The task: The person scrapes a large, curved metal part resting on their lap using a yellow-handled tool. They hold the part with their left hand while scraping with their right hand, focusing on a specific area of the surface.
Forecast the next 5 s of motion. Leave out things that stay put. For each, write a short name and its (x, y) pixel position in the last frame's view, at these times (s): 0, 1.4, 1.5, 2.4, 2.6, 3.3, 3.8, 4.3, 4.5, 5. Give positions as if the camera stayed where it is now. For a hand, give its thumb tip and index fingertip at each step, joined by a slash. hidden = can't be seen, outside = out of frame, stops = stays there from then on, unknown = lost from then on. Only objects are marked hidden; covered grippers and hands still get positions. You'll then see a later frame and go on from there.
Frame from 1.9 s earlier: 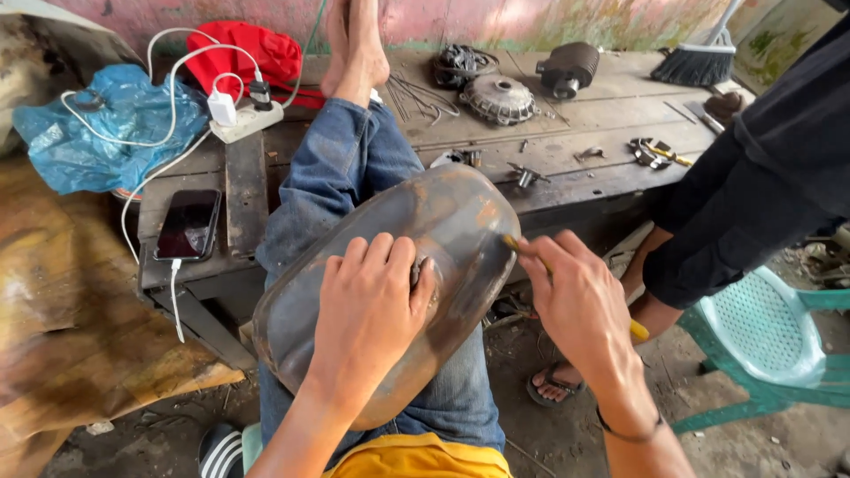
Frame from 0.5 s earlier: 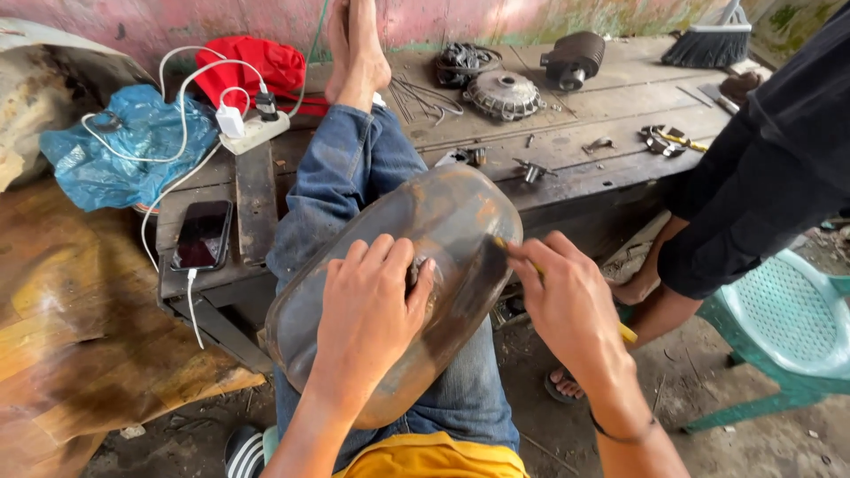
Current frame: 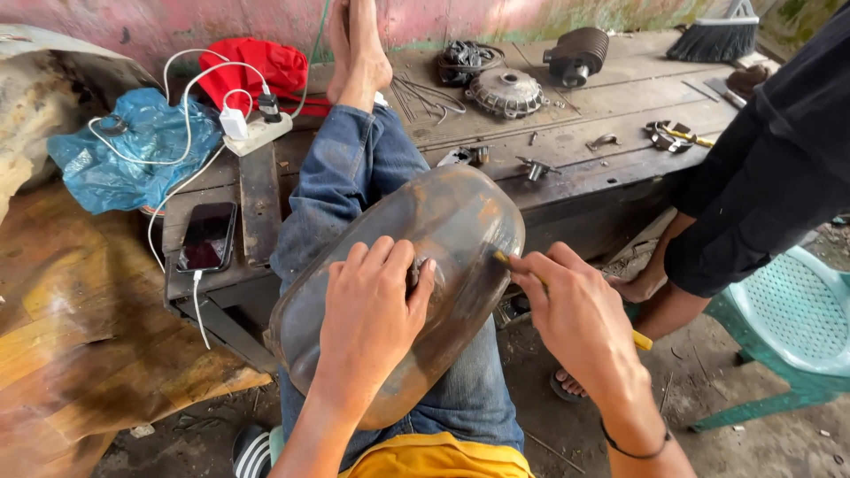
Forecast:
rusty metal fuel tank: (401, 289) (414, 291) (410, 290) (415, 288) (419, 288) (420, 288) stops
yellow-handled scraping tool: (571, 300) (553, 308) (568, 322) (556, 337) (553, 338) (544, 334) (559, 326) (574, 313) (568, 303) (595, 267)
right hand: (522, 269)/(512, 272) (506, 283)/(502, 284) (513, 300)/(512, 297) (496, 317)/(491, 302) (496, 320)/(490, 305) (491, 323)/(481, 308) (500, 308)/(494, 294) (521, 295)/(516, 302) (518, 280)/(513, 288) (584, 259)/(576, 240)

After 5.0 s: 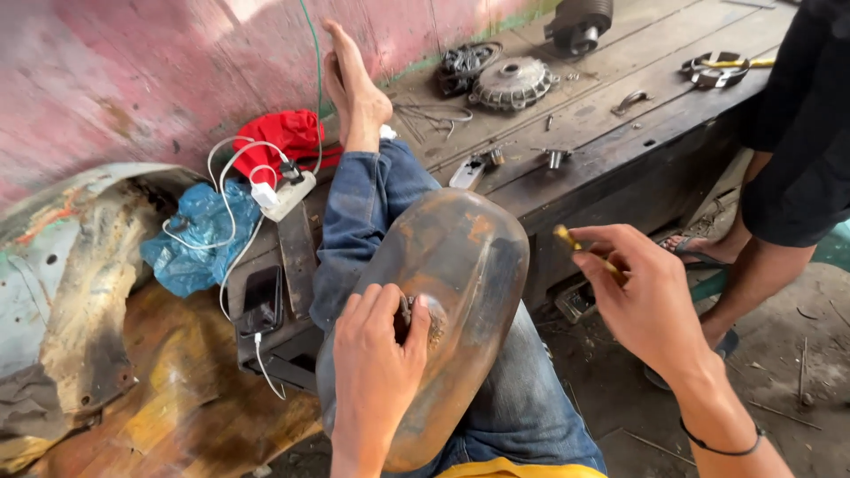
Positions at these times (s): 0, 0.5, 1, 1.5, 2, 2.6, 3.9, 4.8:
rusty metal fuel tank: (428, 323) (436, 315) (418, 323) (419, 322) (415, 333) (418, 322) (406, 318) (408, 318)
yellow-handled scraping tool: (598, 262) (579, 291) (602, 273) (626, 312) (636, 293) (610, 282) (531, 289) (568, 296)
left hand: (421, 301)/(396, 331) (426, 307)/(394, 327) (489, 388)/(467, 313) (517, 330)/(500, 259) (590, 402)/(599, 350) (424, 385)/(349, 336) (457, 397)/(357, 339) (455, 398)/(360, 340)
right hand: (583, 256)/(571, 236) (561, 294)/(561, 270) (589, 276)/(582, 235) (615, 280)/(605, 277) (635, 270)/(641, 256) (559, 279)/(569, 283) (492, 333)/(502, 327) (518, 308)/(523, 302)

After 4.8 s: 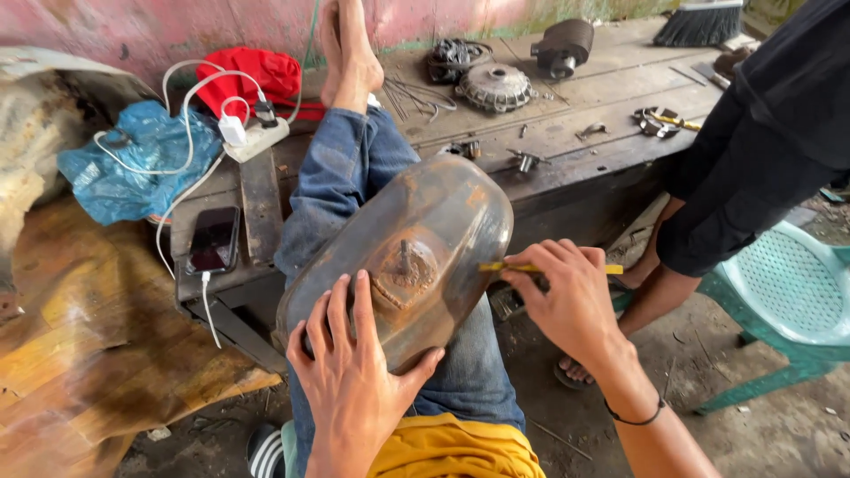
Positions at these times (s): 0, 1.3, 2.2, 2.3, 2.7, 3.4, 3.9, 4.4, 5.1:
yellow-handled scraping tool: (551, 268) (599, 194) (564, 171) (559, 176) (536, 159) (515, 178) (520, 168) stops
right hand: (505, 273)/(509, 270) (586, 199)/(583, 177) (580, 139)/(582, 130) (584, 134)/(578, 136) (563, 109)/(547, 108) (559, 102)/(547, 116) (572, 91)/(558, 99) (567, 93)/(557, 109) (567, 94)/(556, 111)

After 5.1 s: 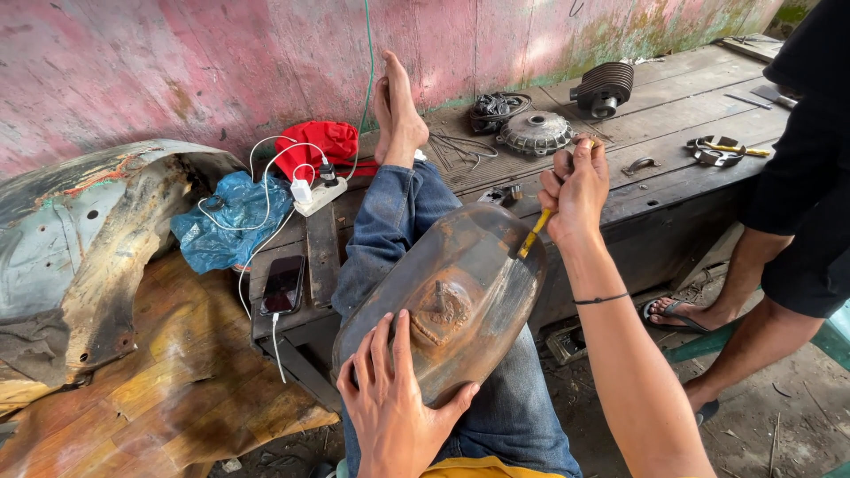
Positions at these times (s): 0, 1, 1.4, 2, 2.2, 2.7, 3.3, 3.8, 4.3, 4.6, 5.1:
yellow-handled scraping tool: (550, 207) (554, 208) (546, 217) (545, 235) (534, 256) (612, 281) (557, 198) (533, 235) (590, 160) (570, 231) (580, 186)
right hand: (588, 140)/(579, 157) (592, 147)/(580, 160) (580, 153)/(570, 166) (580, 169)/(568, 187) (565, 191)/(555, 205) (711, 253)/(659, 275) (611, 124)/(586, 150) (577, 153)/(550, 189) (656, 93)/(623, 112) (632, 150)/(599, 187) (640, 125)/(610, 149)

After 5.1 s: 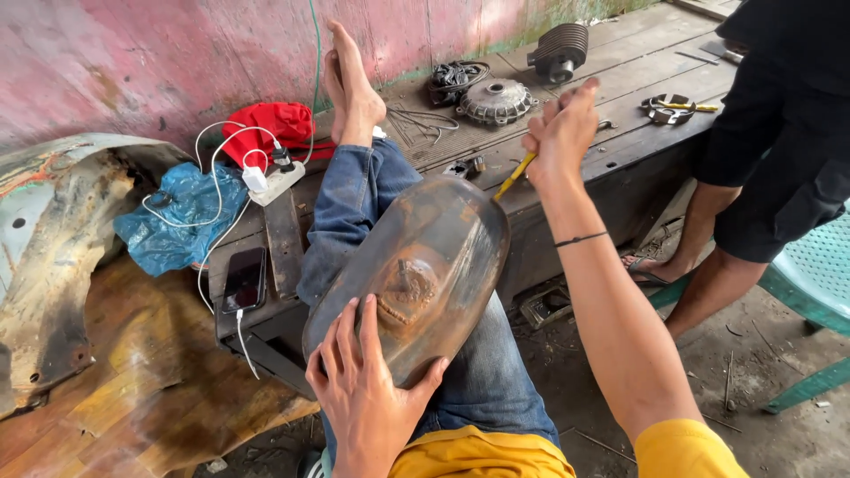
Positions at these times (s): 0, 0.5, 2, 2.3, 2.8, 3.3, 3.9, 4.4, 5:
yellow-handled scraping tool: (538, 150) (517, 189) (538, 187) (514, 246) (547, 185) (528, 237) (519, 226) (500, 254) (489, 256)
right hand: (593, 82)/(564, 109) (567, 114)/(541, 146) (597, 108)/(564, 143) (574, 171)/(543, 206) (607, 116)/(577, 146) (587, 167)/(558, 197) (575, 154)/(550, 187) (541, 172)/(522, 214) (525, 170)/(508, 210)

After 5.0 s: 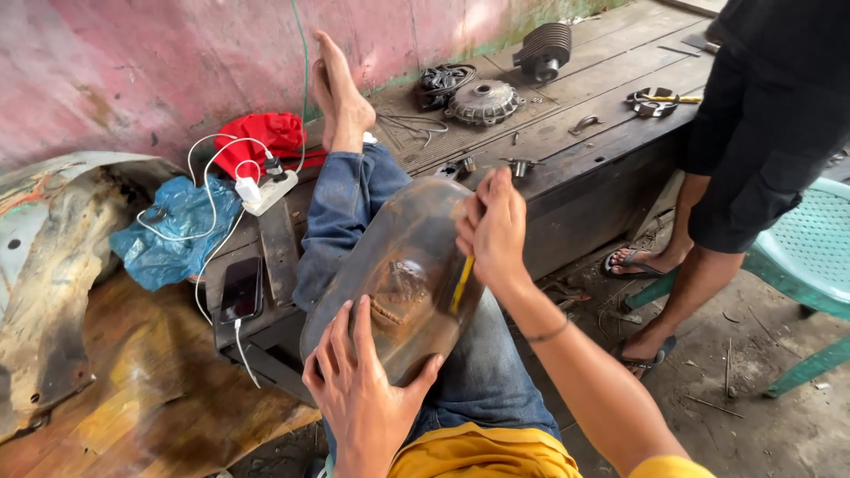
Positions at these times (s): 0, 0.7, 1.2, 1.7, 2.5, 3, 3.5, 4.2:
yellow-handled scraping tool: (473, 252) (567, 208) (593, 269) (547, 246) (522, 269) (525, 256) (516, 274) (515, 260)
right hand: (503, 166)/(489, 206) (626, 149)/(591, 174) (622, 197)/(598, 230) (578, 265)/(561, 250) (545, 292)/(522, 256) (566, 284)/(531, 245) (556, 294)/(518, 267) (551, 306)/(524, 256)

